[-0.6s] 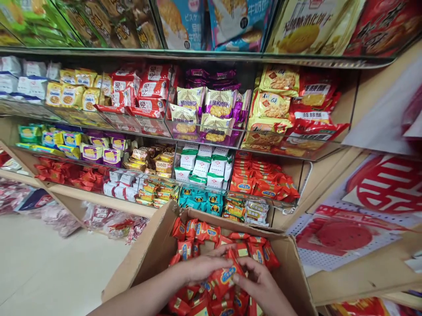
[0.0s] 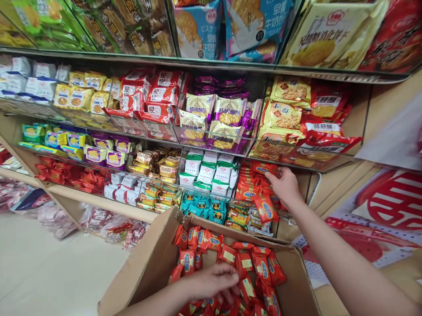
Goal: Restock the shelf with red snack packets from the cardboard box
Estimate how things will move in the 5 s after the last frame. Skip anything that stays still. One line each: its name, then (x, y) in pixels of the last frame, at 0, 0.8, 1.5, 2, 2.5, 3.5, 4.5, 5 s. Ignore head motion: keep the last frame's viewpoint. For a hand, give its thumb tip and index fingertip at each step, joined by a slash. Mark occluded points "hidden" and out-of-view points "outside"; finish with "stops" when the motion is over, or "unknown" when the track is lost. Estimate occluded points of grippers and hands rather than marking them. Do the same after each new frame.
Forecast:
red snack packet: hidden hidden (247, 282) (246, 274) (237, 266) (279, 195) hidden hidden
left hand: (241, 277)/(243, 285) (236, 303)/(238, 296) (234, 298)/(234, 294) (239, 277)/(237, 276) (238, 267)/(239, 256) (238, 270)/(235, 265) (228, 298)/(229, 292) (218, 310)/(222, 291)
right hand: (265, 172)/(268, 169) (249, 164)/(254, 160) (254, 294)/(243, 268) (250, 285)/(249, 256) (250, 264)/(246, 258) (283, 198)/(279, 194) (263, 197)/(266, 181) (252, 249)/(245, 235)

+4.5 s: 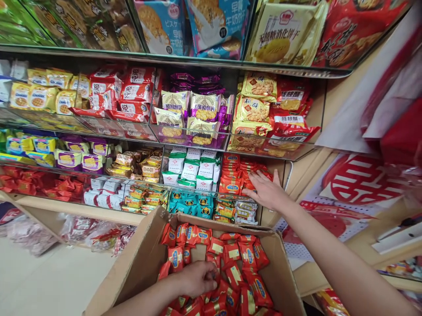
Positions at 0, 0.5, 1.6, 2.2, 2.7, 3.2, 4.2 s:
red snack packet: (213, 266) (214, 269) (228, 274) (224, 259) (247, 170) (234, 163) hidden
left hand: (217, 289)/(218, 283) (208, 301)/(212, 283) (229, 271)/(227, 266) (221, 259)/(216, 250) (225, 271)/(222, 265) (227, 286)/(224, 278) (172, 237)/(177, 240)
right hand: (245, 190)/(248, 175) (235, 239)/(229, 228) (236, 259)/(237, 259) (228, 269)/(230, 259) (249, 173)/(255, 163) (236, 162)/(236, 160) (230, 280)/(226, 283)

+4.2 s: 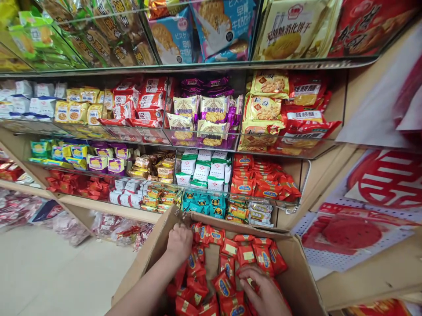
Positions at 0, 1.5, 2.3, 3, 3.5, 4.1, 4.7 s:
red snack packet: hidden (260, 179) (244, 164) stops
left hand: (186, 233)/(190, 237) (225, 243)/(223, 241) (225, 266)/(228, 265) (205, 297)/(209, 297) (223, 239)/(224, 236) (217, 239)/(223, 228) (228, 257)/(228, 248)
right hand: (243, 278)/(239, 280) (261, 183)/(267, 172) (244, 164)/(249, 160) (240, 237)/(235, 231) (236, 250)/(237, 251) (229, 266)/(230, 250) (231, 261)/(234, 244)

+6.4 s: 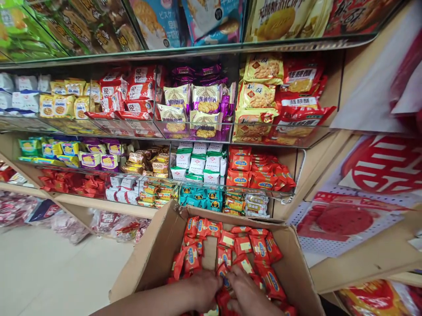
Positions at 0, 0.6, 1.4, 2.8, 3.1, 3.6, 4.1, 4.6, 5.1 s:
red snack packet: (224, 276) (235, 268) (233, 254) hidden hidden hidden hidden hidden hidden
red snack packet: hidden hidden hidden (214, 228) (214, 228) (214, 228) (214, 228) (214, 228) (210, 238)
left hand: (215, 312)/(221, 296) (235, 261)/(236, 256) (226, 238)/(228, 242) (180, 211)/(176, 194) (183, 216)/(179, 197) (188, 217)/(185, 197) (183, 216)/(179, 196) (192, 221)/(187, 198) (199, 221)/(206, 211)
right hand: (235, 310)/(221, 286) (238, 258)/(238, 258) (244, 253)/(248, 253) (272, 156)/(272, 153) (261, 141)/(259, 141) unknown

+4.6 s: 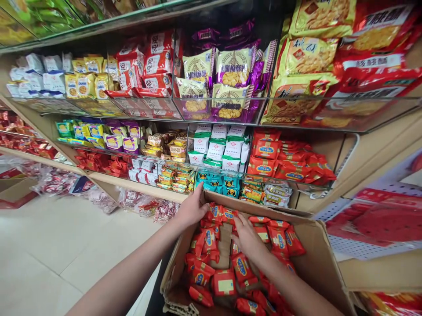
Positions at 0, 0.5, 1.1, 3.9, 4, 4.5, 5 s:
red snack packet: (229, 215) (227, 224) (252, 223) hidden hidden hidden hidden
left hand: (208, 205)/(203, 183) (218, 207)/(224, 197) (243, 210)/(237, 216) (207, 212)/(204, 192) (208, 212)/(205, 192) (205, 211)/(203, 191) (242, 227)/(240, 213)
right hand: (235, 237)/(232, 220) (241, 232)/(229, 217) (255, 232)/(258, 218) unknown

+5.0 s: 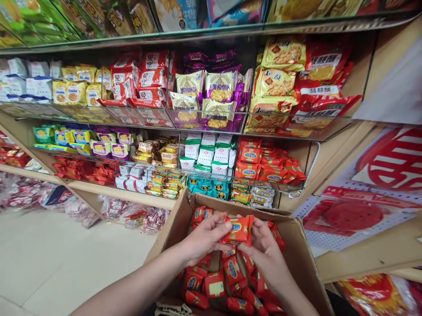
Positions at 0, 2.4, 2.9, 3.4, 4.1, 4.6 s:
red snack packet: (204, 215) (204, 215) (204, 215) (204, 215) (209, 221) (219, 224)
left hand: (231, 225)/(230, 213) (197, 214)/(197, 195) (198, 215)/(197, 194) (198, 214)/(199, 194) (206, 219)/(209, 212) (244, 245)/(257, 230)
right hand: (245, 242)/(248, 217) (268, 142)/(266, 134) (268, 144)/(267, 141) (272, 153)/(271, 149) (237, 256)/(230, 250) (251, 228)/(240, 233)

